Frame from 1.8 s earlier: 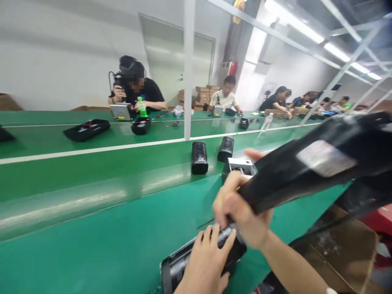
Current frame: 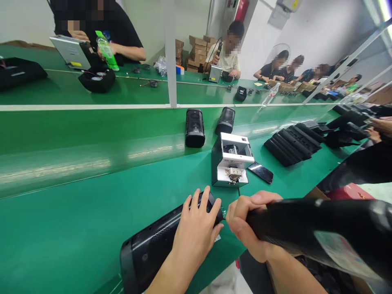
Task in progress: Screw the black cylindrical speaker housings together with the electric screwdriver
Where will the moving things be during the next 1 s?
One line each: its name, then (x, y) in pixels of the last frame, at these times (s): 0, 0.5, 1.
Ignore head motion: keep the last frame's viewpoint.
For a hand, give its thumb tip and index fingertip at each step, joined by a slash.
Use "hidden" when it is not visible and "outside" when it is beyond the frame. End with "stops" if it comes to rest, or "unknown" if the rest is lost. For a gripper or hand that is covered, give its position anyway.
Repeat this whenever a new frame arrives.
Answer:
black electric screwdriver: (312, 229) (293, 231) (349, 136)
left hand: (216, 218)/(218, 199) (217, 220)/(218, 199) (201, 225)/(207, 200)
right hand: (227, 215)/(243, 203) (232, 230)/(254, 199) (273, 140)/(296, 126)

